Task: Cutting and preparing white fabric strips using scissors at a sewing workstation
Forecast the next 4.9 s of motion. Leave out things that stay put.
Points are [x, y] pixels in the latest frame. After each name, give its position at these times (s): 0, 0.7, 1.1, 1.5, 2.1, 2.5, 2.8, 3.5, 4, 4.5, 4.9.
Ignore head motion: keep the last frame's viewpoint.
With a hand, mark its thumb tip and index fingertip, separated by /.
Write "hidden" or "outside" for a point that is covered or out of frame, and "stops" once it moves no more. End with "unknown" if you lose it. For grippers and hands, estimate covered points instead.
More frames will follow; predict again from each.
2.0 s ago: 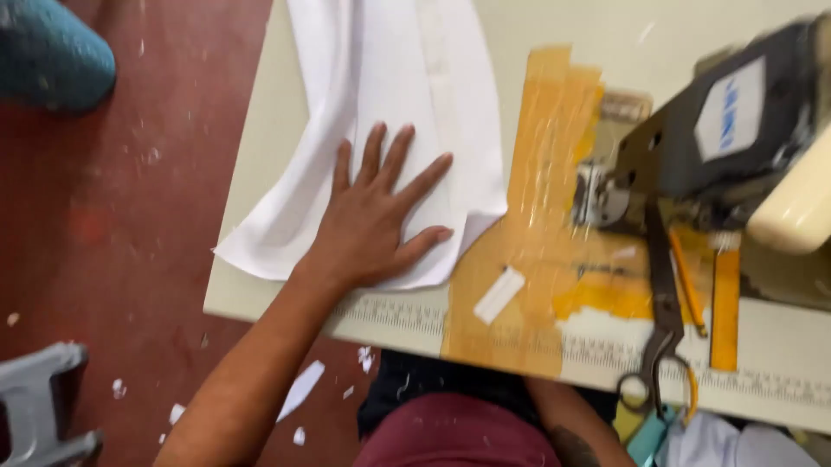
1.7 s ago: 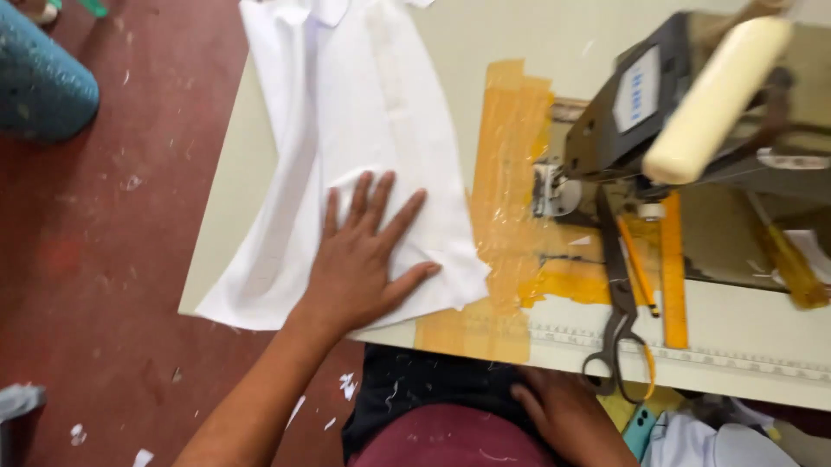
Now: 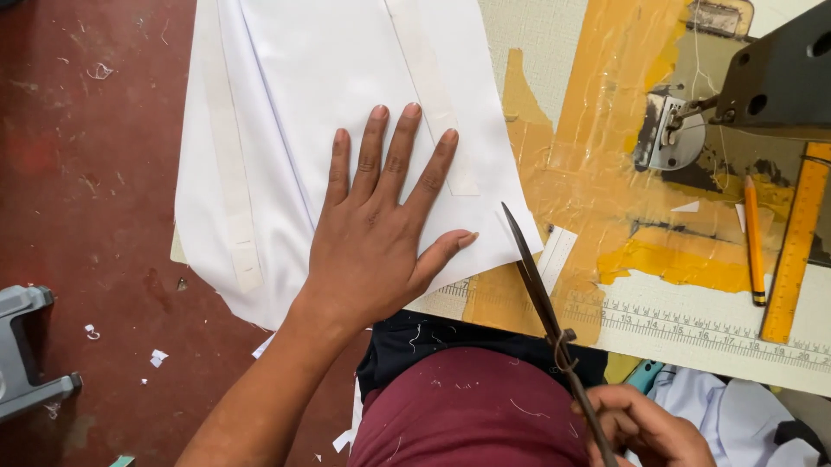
large black tailor's scissors: [561, 348] [554, 336] [560, 338] [540, 306] [527, 281] [534, 282] [510, 241] [503, 190] [485, 142] [470, 102] [468, 95]
large white fabric piece: [348, 140] [344, 152] [346, 154] [343, 164] [341, 169] [335, 169] [341, 160] [330, 155] [329, 146] stops
left hand: [476, 229]/[454, 132] [478, 237]/[448, 135] [480, 241]/[452, 137] [479, 257]/[444, 152] [485, 281]/[446, 172] [485, 285]/[447, 179] stops
right hand: [586, 446]/[573, 404] [583, 434]/[571, 392] [595, 438]/[578, 400] [567, 413]/[560, 373] [547, 385]/[542, 351] [554, 384]/[546, 353] [529, 342]/[527, 315] [525, 285]/[519, 262] [504, 232]/[495, 223] [487, 183]/[479, 183] [483, 175]/[475, 172]

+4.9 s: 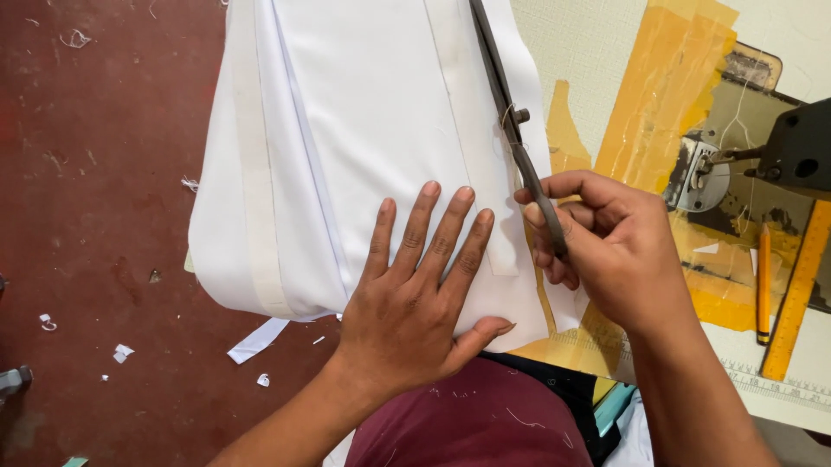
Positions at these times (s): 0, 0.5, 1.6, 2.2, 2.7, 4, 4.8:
large black tailor's scissors: [510, 123] [502, 83] [486, 36] [486, 14] outside [561, 390] [536, 350]
large white fabric piece: [366, 166] [367, 165] [361, 161] [356, 159] [362, 156] [391, 157] [375, 195]
left hand: [519, 321]/[492, 212] [518, 320]/[492, 212] [518, 319]/[489, 209] [515, 319]/[486, 211] [516, 324]/[488, 214] [481, 177]/[451, 58] [475, 213]/[433, 96]
right hand: [530, 209]/[518, 204] [511, 163]/[518, 170] [495, 105]/[507, 113] [476, 39]/[489, 61] outside/[473, 10] outside [564, 461]/[553, 428]

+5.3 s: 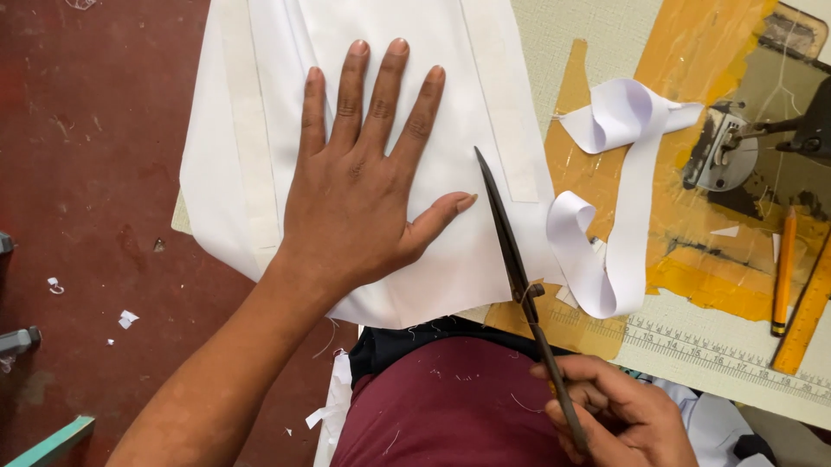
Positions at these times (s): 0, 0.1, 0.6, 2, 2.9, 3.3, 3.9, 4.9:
large black tailor's scissors: [527, 296] [528, 298] [509, 240] [450, 43] outside outside outside [607, 231]
large white fabric piece: [370, 158] [366, 155] [358, 146] [335, 118] [319, 116] [320, 124] [359, 156] [411, 175]
left hand: [478, 193]/[439, 69] [480, 198]/[439, 73] [484, 216]/[434, 80] [483, 223]/[449, 82] [480, 223]/[467, 103] [479, 224]/[469, 107] [503, 274]/[512, 166] [501, 179]/[464, 38]
right hand: [549, 401]/[535, 372] [546, 399]/[536, 371] [533, 349]/[521, 321] [479, 144]/[471, 150] outside/[427, 11] outside outside [632, 329]/[613, 293]

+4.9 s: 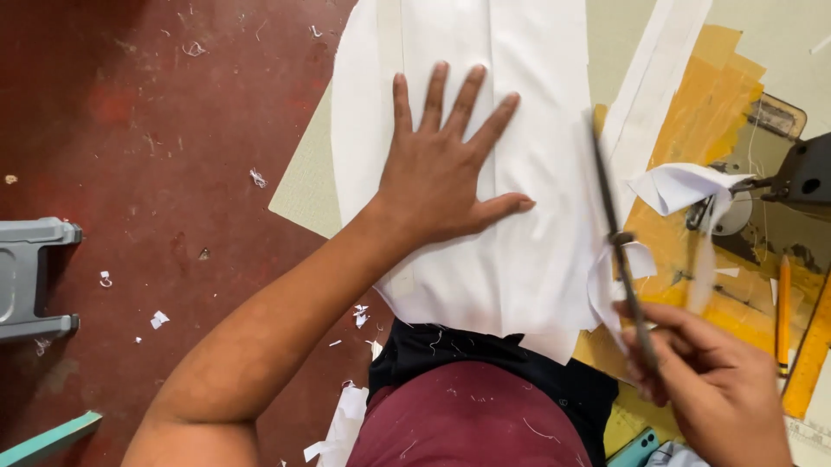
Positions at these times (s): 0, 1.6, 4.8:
large black tailor's scissors: [617, 243] outside [631, 407]
large white fabric piece: [467, 175] [589, 130] [454, 147]
narrow curled white fabric strip: [695, 227] [773, 388] hidden
wide white fabric strip with interfacing: [645, 104] [683, 411] outside
left hand: [532, 197]/[513, 91] [523, 352]/[553, 295] [659, 246]/[675, 156]
right hand: [638, 338]/[623, 308] outside outside

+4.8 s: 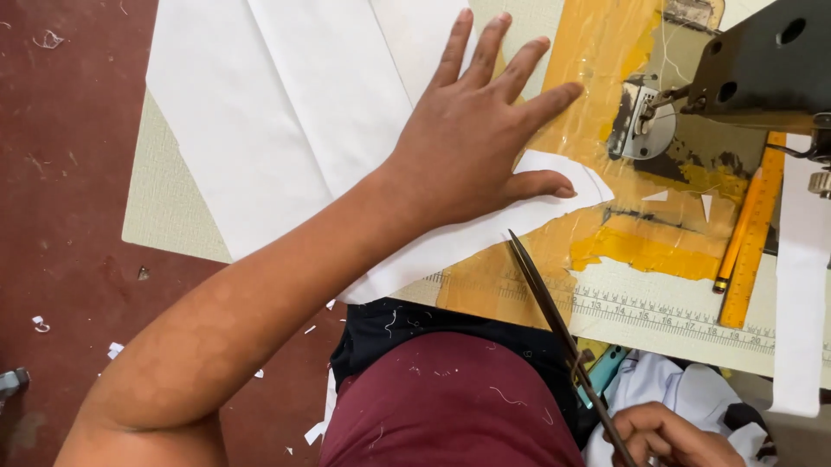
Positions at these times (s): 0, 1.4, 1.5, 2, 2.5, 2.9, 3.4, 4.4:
large black tailor's scissors: [576, 363] [541, 316] [543, 318] [521, 292] [525, 301] [526, 302] [526, 303] [532, 305]
large white fabric piece: [312, 130] [327, 143] [327, 144] [325, 149] [326, 152] [325, 156] [317, 151] [317, 151]
left hand: [577, 196]/[579, 88] [460, 194]/[429, 88] [462, 196]/[428, 90] [444, 182]/[434, 151] [471, 126]/[477, 51] [437, 181]/[416, 83] [636, 175]/[672, 67] [471, 132]/[485, 64]
right hand: [618, 460]/[607, 441] [581, 430]/[570, 390] [582, 428]/[569, 393] [547, 406]/[546, 363] [559, 401]/[553, 368] [561, 403]/[554, 374] [564, 403]/[557, 372] [583, 397]/[566, 374]

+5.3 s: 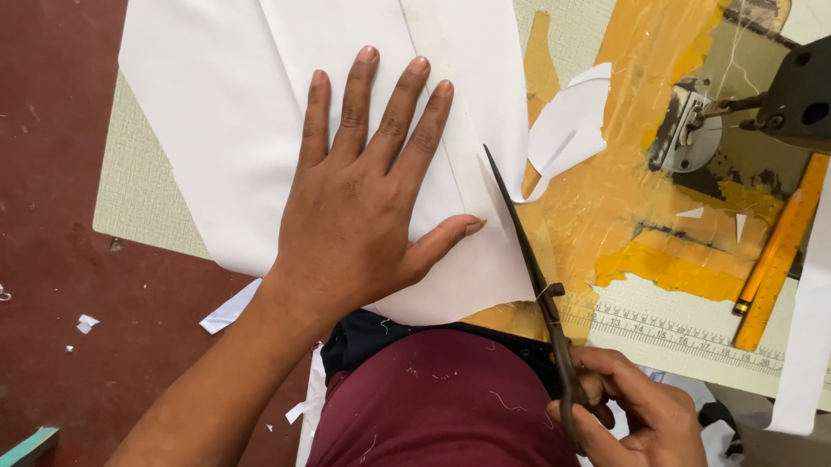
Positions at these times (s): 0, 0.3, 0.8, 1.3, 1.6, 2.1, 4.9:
large black tailor's scissors: [545, 296] [547, 296] [534, 269] [525, 248] [533, 250] [521, 222] [463, 20]
left hand: [488, 217]/[448, 86] [485, 217]/[446, 85] [490, 245]/[447, 110] [492, 273]/[454, 142] [490, 228]/[458, 107] [464, 153]/outside unknown
right hand: [555, 401]/[559, 366] [569, 399]/[565, 365] [551, 381]/[551, 348] [539, 360]/[541, 330] [552, 362]/[550, 328] [540, 332]/[540, 310] [476, 123]/[483, 128]

